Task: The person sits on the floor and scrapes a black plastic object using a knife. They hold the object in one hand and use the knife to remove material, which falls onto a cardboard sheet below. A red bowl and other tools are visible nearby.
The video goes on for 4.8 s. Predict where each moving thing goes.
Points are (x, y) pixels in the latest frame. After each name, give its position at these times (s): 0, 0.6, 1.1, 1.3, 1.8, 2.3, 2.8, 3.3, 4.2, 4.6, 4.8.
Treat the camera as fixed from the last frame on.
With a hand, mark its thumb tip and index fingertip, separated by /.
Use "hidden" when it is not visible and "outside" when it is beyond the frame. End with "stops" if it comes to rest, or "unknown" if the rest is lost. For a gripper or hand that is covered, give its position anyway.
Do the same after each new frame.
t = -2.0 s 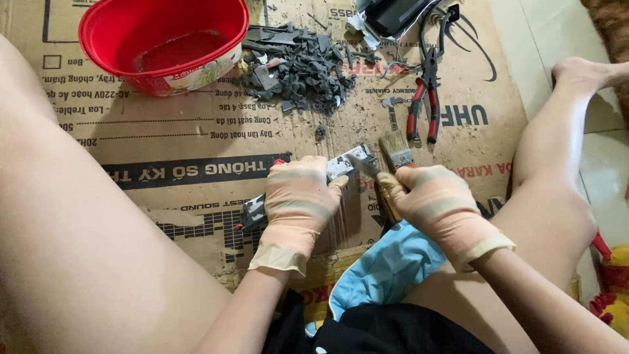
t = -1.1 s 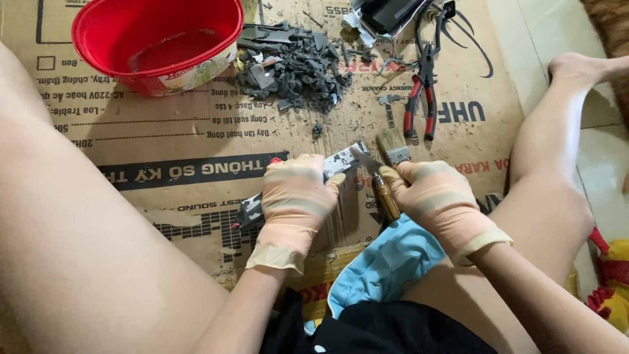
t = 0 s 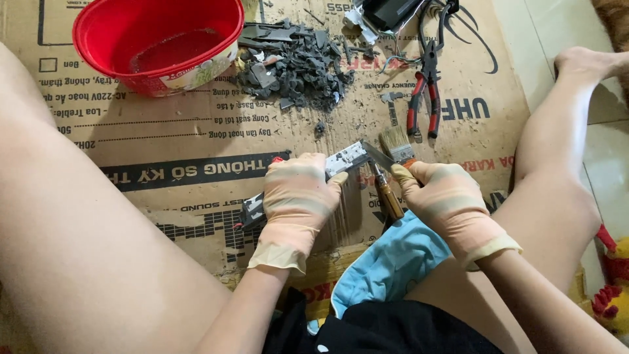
long black and silver plastic piece: (331, 167) (319, 175) (317, 176) (316, 176) (314, 178) (313, 178) (315, 174) stops
knife with yellow handle: (389, 164) (369, 181) (373, 187) (374, 189) (387, 183) (391, 164) (413, 145) (427, 151) stops
paintbrush with orange handle: (406, 159) (406, 159) (406, 159) (406, 159) (406, 159) (406, 159) (406, 159) (413, 170) (401, 163) (410, 149) (406, 165)
left hand: (344, 176)/(319, 167) (322, 188)/(308, 172) (320, 191)/(304, 178) (320, 191)/(303, 179) (318, 190)/(305, 176) (320, 192)/(305, 180) (316, 187)/(305, 177) (319, 188)/(303, 176) stops
right hand: (405, 179)/(405, 190) (378, 196)/(372, 187) (404, 183)/(397, 174) (367, 205)/(367, 194) (397, 205)/(395, 203) (397, 178)/(404, 185) (414, 154)/(421, 159) (408, 185)/(421, 176) (394, 184)/(388, 159) (419, 175)/(408, 148) (408, 182)/(403, 163)

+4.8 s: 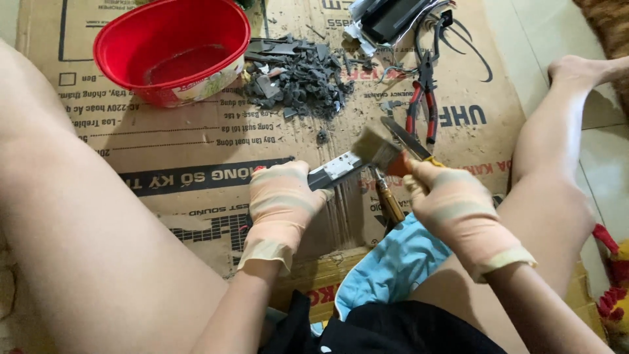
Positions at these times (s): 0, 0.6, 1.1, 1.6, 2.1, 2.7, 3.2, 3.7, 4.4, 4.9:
knife with yellow handle: (423, 152) (423, 152) (421, 152) (419, 158) (380, 170) (383, 174) (385, 183) (378, 164) (397, 165) (397, 164)
paintbrush with orange handle: (400, 165) (376, 178) (394, 192) stops
left hand: (319, 192)/(308, 178) (321, 191)/(309, 177) (320, 193)/(305, 183) (322, 194)/(301, 186) (322, 198)/(304, 191) (320, 197)/(306, 190) (321, 197)/(307, 189) (319, 196)/(305, 186) (323, 196)/(301, 187) (323, 197)/(300, 188)
right hand: (408, 184)/(403, 166) (387, 193)/(373, 173) (417, 175)/(417, 166) (430, 169)/(443, 171) (381, 187)/(384, 176) (383, 192)/(391, 174) (385, 203)/(391, 186) (388, 174)/(385, 173) (410, 169)/(410, 167) (412, 168)/(416, 163)

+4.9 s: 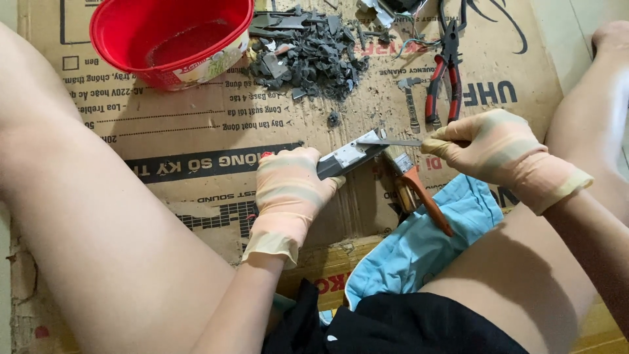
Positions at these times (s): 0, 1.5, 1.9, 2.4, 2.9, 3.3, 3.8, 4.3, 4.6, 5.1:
long black and silver plastic piece: (327, 166) (327, 165) (327, 165) (327, 164) (325, 168) (342, 164) (343, 170) (348, 173) (346, 171) (340, 175)
knife with yellow handle: (417, 144) (414, 143) (412, 139) (406, 150) (430, 143) (419, 144) (405, 155) (416, 158) stops
left hand: (335, 179)/(311, 170) (329, 179)/(310, 174) (330, 177)/(310, 173) (329, 176)/(312, 173) (337, 182)/(315, 182) (351, 144)/(349, 148) (367, 153)/(353, 142) stops
right hand: (433, 148)/(438, 143) (432, 148)/(435, 147) (427, 144)/(427, 148) (425, 158)/(428, 159) (438, 147)/(431, 160) (432, 154)/(416, 164) (415, 162)/(401, 173) (424, 160)/(414, 169) stops

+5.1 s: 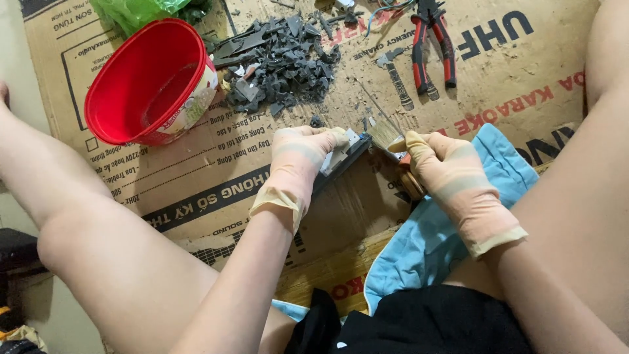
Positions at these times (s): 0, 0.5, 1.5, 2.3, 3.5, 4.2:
long black and silver plastic piece: (327, 171) (322, 171) (319, 172) (325, 171) (301, 176) (311, 170)
knife with yellow handle: (399, 133) (400, 132) (396, 135) (402, 133) (360, 154) (348, 169)
left hand: (351, 139)/(337, 137) (341, 144)/(328, 138) (339, 146)/(330, 137) (351, 135)/(340, 135) (294, 146)/(289, 136) (298, 197)/(296, 168)
right hand: (409, 137)/(403, 146) (413, 138)/(406, 147) (408, 144)/(403, 149) (411, 141)/(406, 146) (372, 169)/(371, 177) (361, 185)/(357, 194)

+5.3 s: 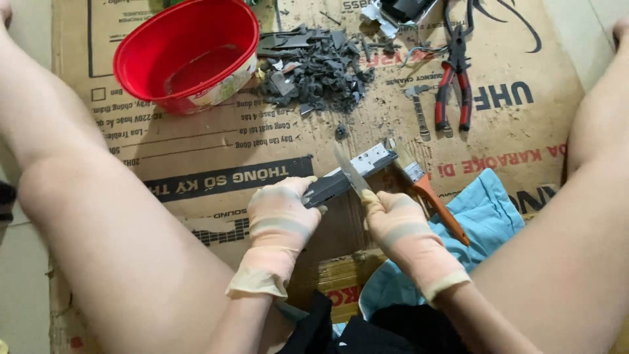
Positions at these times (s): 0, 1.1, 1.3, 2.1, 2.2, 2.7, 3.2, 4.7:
knife with yellow handle: (361, 186) (366, 188) (353, 170) (355, 178) (360, 187) (355, 185) (349, 181) (383, 170)
left hand: (308, 211)/(313, 181) (312, 210)/(315, 178) (316, 210)/(317, 178) (313, 210)/(317, 176) (311, 208)/(316, 175) (315, 206)/(317, 176) (313, 208)/(317, 174) (336, 187)/(339, 165)
right hand: (369, 196)/(379, 199) (376, 200)/(380, 198) (359, 185)/(362, 182) (359, 194)/(364, 188) (372, 201)/(378, 196) (360, 199)/(370, 196) (352, 196)/(364, 194) (390, 172)/(388, 198)

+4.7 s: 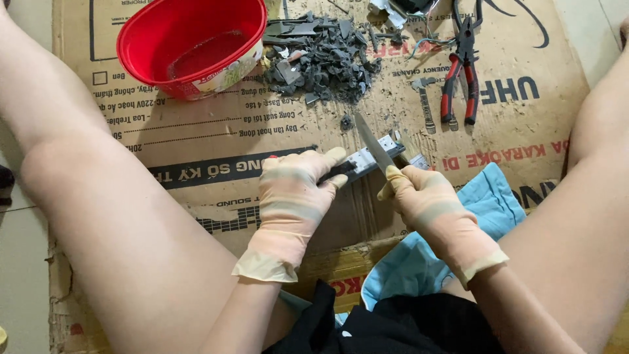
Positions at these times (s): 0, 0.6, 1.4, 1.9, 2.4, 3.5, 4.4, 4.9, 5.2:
long black and silver plastic piece: (339, 173) (344, 175) (339, 180) (335, 181) (329, 183) (342, 169) stops
knife with yellow handle: (386, 164) (399, 176) (383, 198) (375, 199) (352, 194) (380, 162) (372, 166) (363, 173) (360, 169)
small dark plastic scrap: (340, 168) (336, 169) (260, 115) stops
left hand: (339, 180)/(342, 158) (339, 166)/(340, 165) (311, 218)/(292, 177) (308, 218)/(301, 189) (303, 218)/(299, 190) (317, 201)/(312, 175) (315, 195)/(315, 173) (313, 195)/(313, 171) (325, 195)/(316, 169)
right hand: (393, 166)/(390, 192) (401, 185)/(400, 206) (398, 224)/(394, 231) (384, 216)/(386, 220) (354, 208)/(367, 200) (387, 182)/(397, 177) (379, 182)/(383, 180) (372, 197)/(363, 197) (363, 193)/(370, 188)

